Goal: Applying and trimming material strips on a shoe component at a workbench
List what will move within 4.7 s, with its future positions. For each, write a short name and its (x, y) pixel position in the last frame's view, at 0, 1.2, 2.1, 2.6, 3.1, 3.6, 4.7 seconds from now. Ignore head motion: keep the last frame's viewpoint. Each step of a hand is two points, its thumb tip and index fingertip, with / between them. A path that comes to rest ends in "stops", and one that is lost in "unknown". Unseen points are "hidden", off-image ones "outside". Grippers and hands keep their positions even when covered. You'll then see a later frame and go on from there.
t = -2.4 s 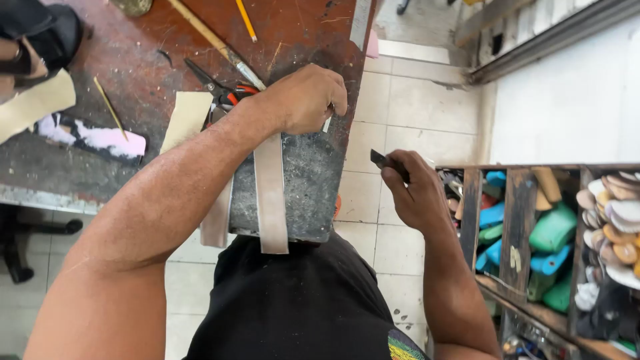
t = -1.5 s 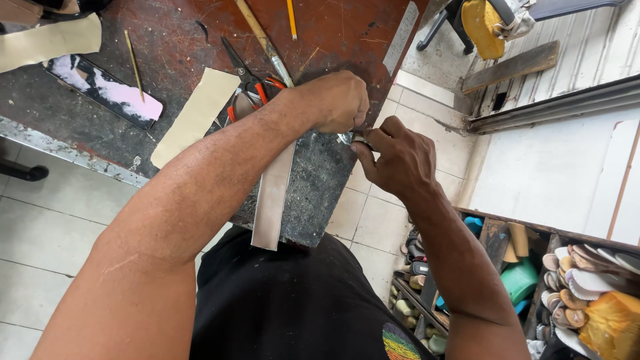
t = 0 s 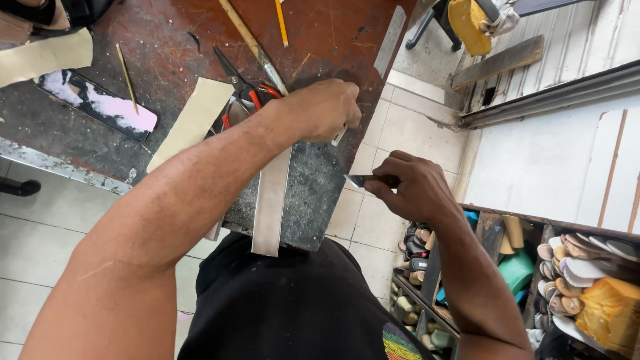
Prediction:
wooden-handled knife: (372, 181) (391, 150) (382, 149) (382, 156) (366, 142) (359, 136) (352, 141)
small narrow white strip: (339, 135) (352, 138) (328, 134) (334, 135) hidden hidden hidden
left hand: (340, 124)/(345, 131) (337, 136)/(342, 143) (334, 133)/(335, 138) (330, 123)/(339, 129) (364, 124)/(357, 127) stops
right hand: (367, 184)/(375, 178) (383, 134)/(386, 141) (385, 148)/(381, 142) (377, 155)/(379, 149) (360, 144)/(372, 138) (354, 141)/(369, 142) (350, 145)/(368, 149)

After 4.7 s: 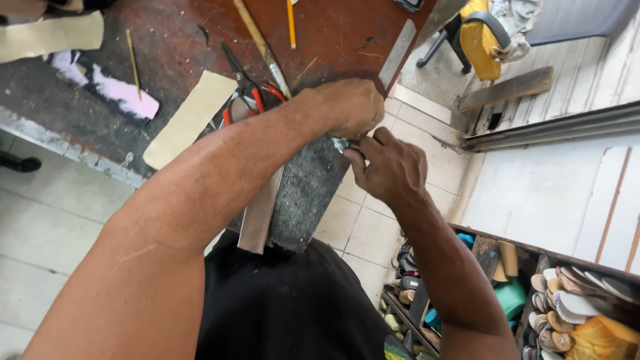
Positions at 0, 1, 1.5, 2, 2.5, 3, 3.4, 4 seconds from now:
wooden-handled knife: (350, 145) (342, 158) (218, 67) (237, 69) (220, 70) (180, 83) (129, 82) (51, 102)
wide cream leather strip: (50, 36) (50, 36) (50, 36) (50, 36) (76, 37) (77, 47) (109, 124) (51, 135)
left hand: (362, 125)/(358, 135) (90, 116)/(80, 89) (30, 88)/(29, 75) (21, 135)/(12, 130) (37, 63)/(44, 43) (48, 85)/(30, 43) (69, 149)/(57, 127) outside
right hand: (348, 149)/(365, 154) (308, 170)/(325, 168) (218, 93)/(213, 74) (235, 95)/(228, 76) (220, 92)/(223, 83) (176, 110)/(174, 101) (109, 108)/(122, 112) (39, 122)/(44, 125)

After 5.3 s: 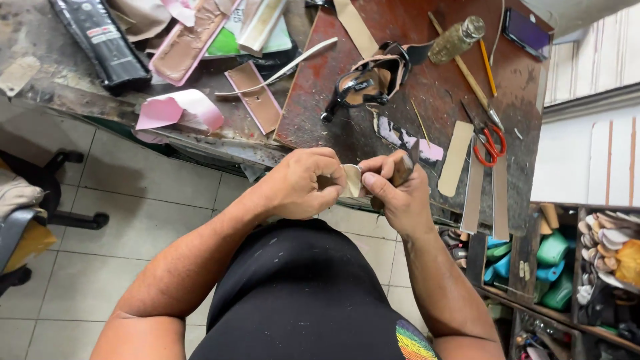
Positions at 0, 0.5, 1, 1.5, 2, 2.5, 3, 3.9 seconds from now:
wooden-handled knife: (402, 169) (399, 179) (415, 175) (426, 180) (465, 192) (475, 200) (448, 220) (428, 174)
wide cream leather strip: (349, 181) (356, 184) (376, 188) (390, 197) (396, 200) (409, 204) (413, 221) (375, 185)
black and tan heeled sandal: (372, 80) (372, 80) (372, 80) (372, 80) (371, 80) (377, 54) stops
left hand: (340, 191)/(337, 192) (373, 195)/(349, 195) (388, 198)/(361, 199) (399, 203)/(372, 213) (341, 120)/(348, 84) (394, 115)/(403, 127) (401, 211)/(412, 207) (359, 183)/(360, 181)
right hand: (365, 175)/(387, 178) (369, 181)/(389, 182) (378, 183)/(398, 184) (391, 192)/(409, 191) (428, 191)/(446, 199) (438, 201)/(457, 204) (408, 213)/(432, 224) (383, 179)/(410, 186)

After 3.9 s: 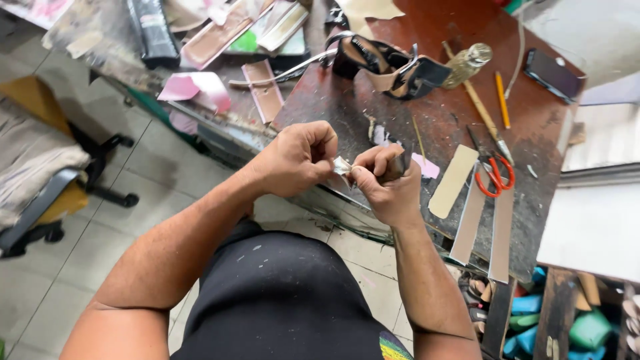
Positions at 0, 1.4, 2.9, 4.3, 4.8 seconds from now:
wooden-handled knife: (397, 166) (417, 203) (419, 188) (404, 137) (417, 140)
wide cream leather strip: (342, 168) (359, 192) (380, 120) (346, 122) (358, 128)
left hand: (330, 166)/(330, 163) (362, 174)/(372, 152) (368, 161)/(344, 151) (331, 117)/(350, 103) (336, 122)/(350, 112)
right hand: (353, 166)/(378, 176) (370, 181)/(392, 199) (372, 160)/(399, 179) (363, 120)/(389, 135) (380, 129)/(403, 140)

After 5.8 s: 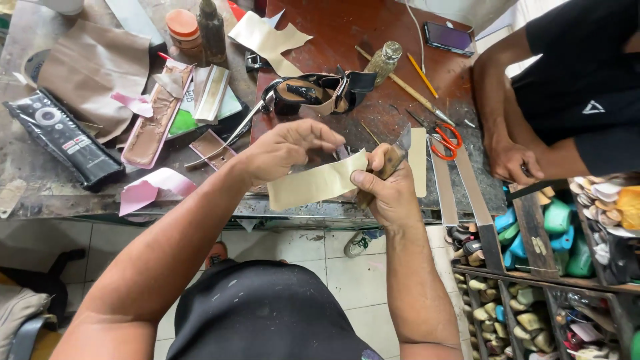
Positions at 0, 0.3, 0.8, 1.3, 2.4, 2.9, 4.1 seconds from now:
wooden-handled knife: (391, 161) (377, 172) (335, 236) (339, 229) (336, 161) (328, 153) (329, 159)
wide cream leather strip: (317, 183) (297, 201) (265, 265) (272, 256) (305, 180) (308, 174) (301, 173)
left hand: (302, 159)/(337, 141) (318, 193)/(339, 166) (278, 249)/(272, 244) (259, 242)/(254, 239) (275, 176)/(276, 160) (297, 158)/(318, 147) (286, 184)/(288, 171)
right hand: (351, 170)/(374, 168) (337, 185)/(362, 181) (291, 245)/(319, 244) (295, 239)/(324, 238) (311, 176)/(326, 171) (308, 167)/(321, 163) (314, 175)/(325, 170)

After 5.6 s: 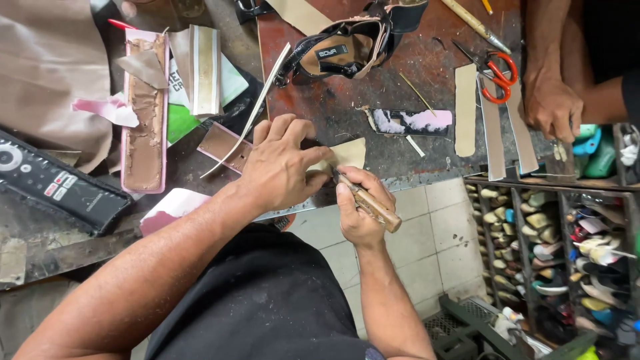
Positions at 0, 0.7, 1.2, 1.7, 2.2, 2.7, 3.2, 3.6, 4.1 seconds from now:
wooden-handled knife: (363, 198) (357, 196) (358, 192) (358, 194) (360, 195) (374, 184) (371, 185) stops
right hand: (340, 181)/(348, 175) (335, 175)/(339, 173) (336, 172)/(339, 170) (335, 177)/(338, 176) (338, 178)/(340, 178) (350, 168)/(356, 168) (348, 169)/(353, 168) stops

